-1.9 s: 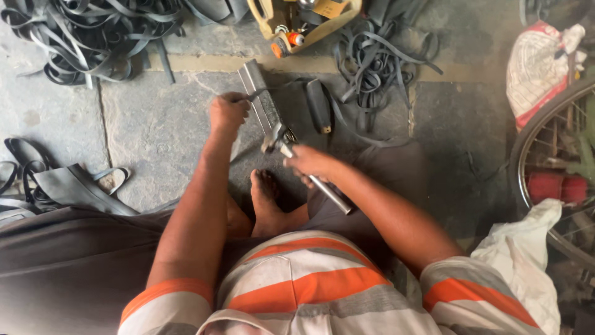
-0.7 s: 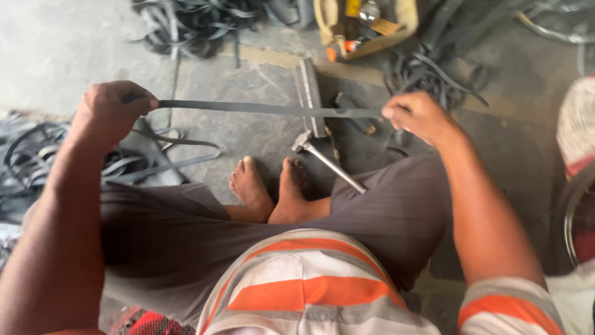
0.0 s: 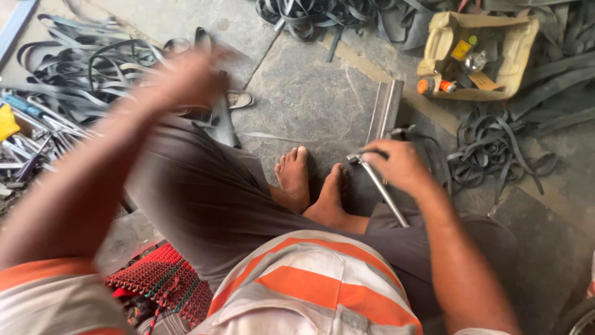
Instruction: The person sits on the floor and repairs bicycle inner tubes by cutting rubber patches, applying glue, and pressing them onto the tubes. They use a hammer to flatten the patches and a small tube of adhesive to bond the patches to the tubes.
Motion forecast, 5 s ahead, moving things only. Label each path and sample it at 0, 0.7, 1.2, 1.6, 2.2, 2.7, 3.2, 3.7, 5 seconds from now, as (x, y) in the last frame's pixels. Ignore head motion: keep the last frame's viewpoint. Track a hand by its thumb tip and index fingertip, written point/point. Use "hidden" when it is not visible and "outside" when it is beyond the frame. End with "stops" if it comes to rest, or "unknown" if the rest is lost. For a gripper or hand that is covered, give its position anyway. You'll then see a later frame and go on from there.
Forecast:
long grey rubber strip: (374, 152) (309, 116) (260, 118) (321, 152) (319, 170) (336, 160) (320, 147) (382, 155) (285, 155)
long dark grey rubber strip: hidden hidden hidden hidden hidden hidden (526, 146) (508, 155) (440, 165)
left hand: (221, 92)/(228, 63) (181, 72)/(191, 64) (204, 77)/(193, 50) (311, 152)/(308, 150) (333, 165)/(332, 170) (332, 173)/(340, 160) (337, 172)/(344, 172) (391, 164)/(396, 153) (349, 175)/(348, 172)
right hand: (367, 158)/(367, 151) (439, 174)/(434, 170) (356, 151)/(353, 143) (336, 157)/(336, 153) (367, 168)/(367, 164) (513, 183)/(524, 183) (531, 151)/(537, 145) (458, 163)/(460, 165) (504, 147)/(509, 133)

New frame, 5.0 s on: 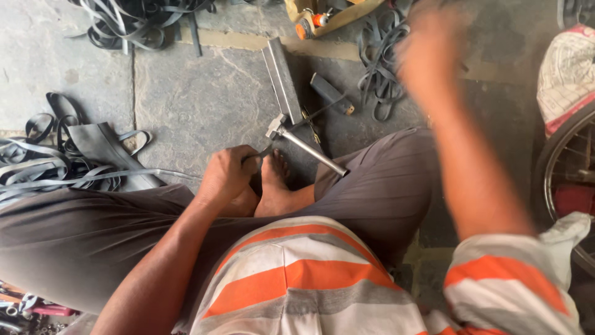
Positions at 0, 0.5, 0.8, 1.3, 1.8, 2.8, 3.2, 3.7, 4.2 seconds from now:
long grey rubber strip: (181, 175) (174, 176) (185, 185) (194, 184) (195, 168) (205, 167) (207, 166) (219, 177) (258, 164)
long dark grey rubber strip: (330, 104) (319, 97) (328, 90) (321, 106) (327, 104) (326, 107) (330, 104) (301, 121) (344, 127)
left hand: (256, 158)/(256, 156) (259, 154)/(267, 141) (273, 154)/(277, 144) (285, 149)/(287, 146) (277, 131)/(278, 128) (284, 126)/(282, 121) (283, 126)/(281, 124) (297, 142)/(293, 143) (264, 109)/(274, 96)
right hand: (371, 58)/(368, 42) (286, 131)/(283, 124) (305, 124)/(293, 112) (285, 140)/(281, 117) (289, 120)/(286, 121) (290, 127)/(283, 127) (293, 123)/(291, 112) (306, 105)/(307, 104) (280, 142)/(281, 139)

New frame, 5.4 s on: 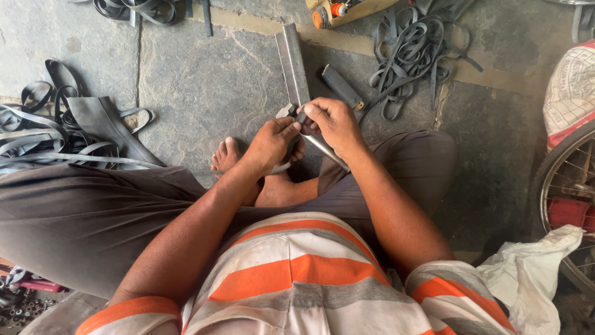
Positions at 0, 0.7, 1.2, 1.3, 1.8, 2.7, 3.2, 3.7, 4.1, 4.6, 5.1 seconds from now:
small steel hammer: (315, 141) (315, 141) (315, 141) (315, 141) (315, 141) (315, 141) (315, 141) (315, 141) (315, 141) (293, 135) (281, 122)
long grey rubber strip: (279, 167) (215, 174) (259, 176) (259, 175) (194, 165) (198, 165) (267, 145) (217, 161) (267, 150) (246, 156) (185, 155)
long dark grey rubber strip: (365, 112) (361, 107) (360, 108) (360, 108) (308, 108) (294, 108) (346, 124) (353, 117) (367, 102) (349, 136) (355, 115)
left hand: (299, 122)/(304, 134) (308, 130)/(304, 130) (297, 133)/(304, 124) (295, 136)/(305, 129) (292, 144)/(290, 125) (268, 128)/(260, 125) (275, 97)/(288, 95) (295, 120)/(301, 130) (271, 105)/(282, 114) (241, 79)/(256, 83) (256, 87)/(271, 90)
right hand: (307, 106)/(300, 112) (301, 110)/(301, 112) (299, 111)/(301, 110) (300, 108)/(302, 107) (321, 92)/(319, 94) (313, 97)/(313, 97) (285, 124)/(287, 120) (295, 113)/(296, 116) (310, 117)/(318, 117) (303, 141)/(301, 134) (307, 131)/(306, 132)

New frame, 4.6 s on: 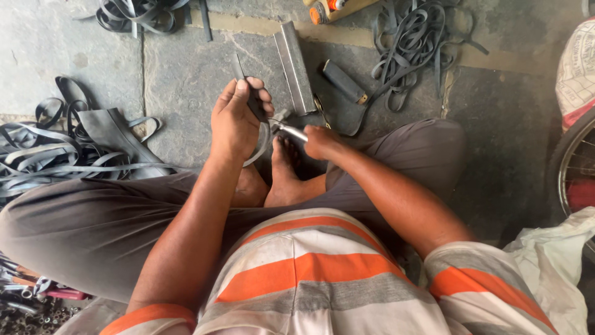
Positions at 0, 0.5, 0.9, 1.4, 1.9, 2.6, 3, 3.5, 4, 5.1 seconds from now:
small steel hammer: (297, 134) (285, 121) (271, 105) stops
long grey rubber strip: (253, 158) (193, 161) (214, 155) (211, 159) (205, 162) (208, 166) (211, 166) (206, 169) (201, 168) (223, 169)
long dark grey rubber strip: (354, 131) (358, 109) (339, 122) (347, 120) (314, 130) (371, 97) (371, 98) (366, 103) (302, 150) (386, 89)
grey wrapped wooden sanding block: (345, 82) (345, 82) (340, 68) (369, 29) (334, 93) (332, 105) (330, 103) (309, 132) (315, 117) (349, 107)
left hand: (243, 82)/(258, 86) (258, 89)/(273, 91) (297, 118)/(308, 126) (299, 116)/(299, 119) (289, 115)/(292, 114) (294, 121)/(300, 95) (292, 119)/(296, 115) (290, 116)/(291, 107) (295, 124)/(297, 115) (310, 140)/(315, 133)
right hand: (309, 139)/(307, 132) (312, 129)/(311, 130) (337, 81)/(346, 62) (358, 42)/(363, 31) (345, 89)/(331, 81) (341, 92)/(321, 92) (337, 96)/(319, 90) (303, 139)/(330, 89) (321, 102)/(348, 64) (333, 95)/(359, 61)

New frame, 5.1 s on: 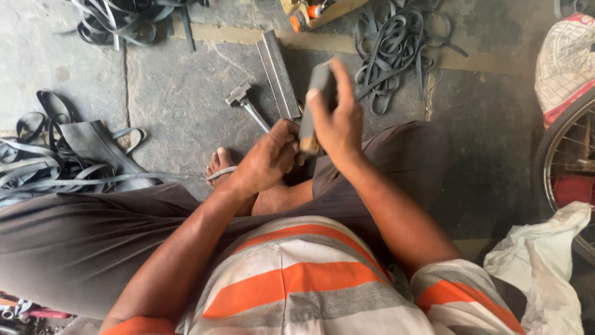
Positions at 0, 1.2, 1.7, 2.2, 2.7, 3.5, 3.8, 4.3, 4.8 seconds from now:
long grey rubber strip: (205, 178) (201, 173) (204, 176) (204, 175) (201, 176) (201, 177) (200, 174) (192, 180) (197, 181)
long dark grey rubber strip: (366, 91) (351, 104) (363, 93) (320, 149) (315, 149) (313, 152) (348, 106) (301, 158) (322, 134)
grey wrapped wooden sanding block: (317, 107) (304, 138) (318, 108) (330, 92) (337, 95) (328, 101) (301, 143) (326, 114) (314, 113)
left hand: (293, 145)/(298, 137) (292, 145)/(299, 132) (292, 144)/(300, 133) (295, 144)/(299, 135) (290, 144)/(295, 137) (297, 147)/(305, 135) (290, 145)/(297, 130) (266, 127)/(265, 101) (282, 134)/(281, 103)
right hand: (313, 99)/(338, 64) (302, 124)/(322, 85) (309, 100)/(335, 61) (322, 90)/(351, 57) (328, 93)/(359, 59) (322, 93)/(349, 60) (296, 128)/(317, 84) (331, 105)/(321, 85) (297, 113)/(299, 88)

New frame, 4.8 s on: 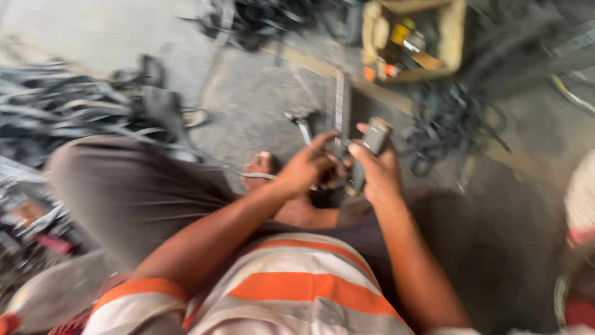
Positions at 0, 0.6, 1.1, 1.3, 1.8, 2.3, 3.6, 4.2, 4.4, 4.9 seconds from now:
long grey rubber strip: (244, 174) (247, 170) (245, 170) (244, 171) (249, 169) (253, 168) (259, 168) stops
long dark grey rubber strip: (369, 174) (405, 154) (409, 150) (405, 153) (395, 160) (409, 153) (420, 150) (411, 154) (408, 155) (434, 147)
grey wrapped wooden sanding block: (367, 154) (367, 146) (374, 151) (369, 156) (343, 179) (360, 163) (370, 159) (399, 150) (356, 174) (385, 151)
left hand: (332, 161)/(340, 135) (336, 161)/(343, 136) (333, 156)/(333, 159) (329, 153)/(331, 150) (335, 163)/(340, 156) (340, 169)/(348, 161) (343, 174)/(355, 166) (341, 170)/(354, 158) (340, 169)/(350, 160) (348, 174)/(359, 166)
right hand: (353, 149)/(361, 128) (349, 151)/(360, 128) (361, 147)/(369, 129) (366, 156)/(369, 132) (348, 157)/(373, 128) (364, 143)/(390, 118) (377, 145)/(402, 125) (397, 142)/(428, 123) (365, 157)/(391, 130) (389, 142)/(414, 121)

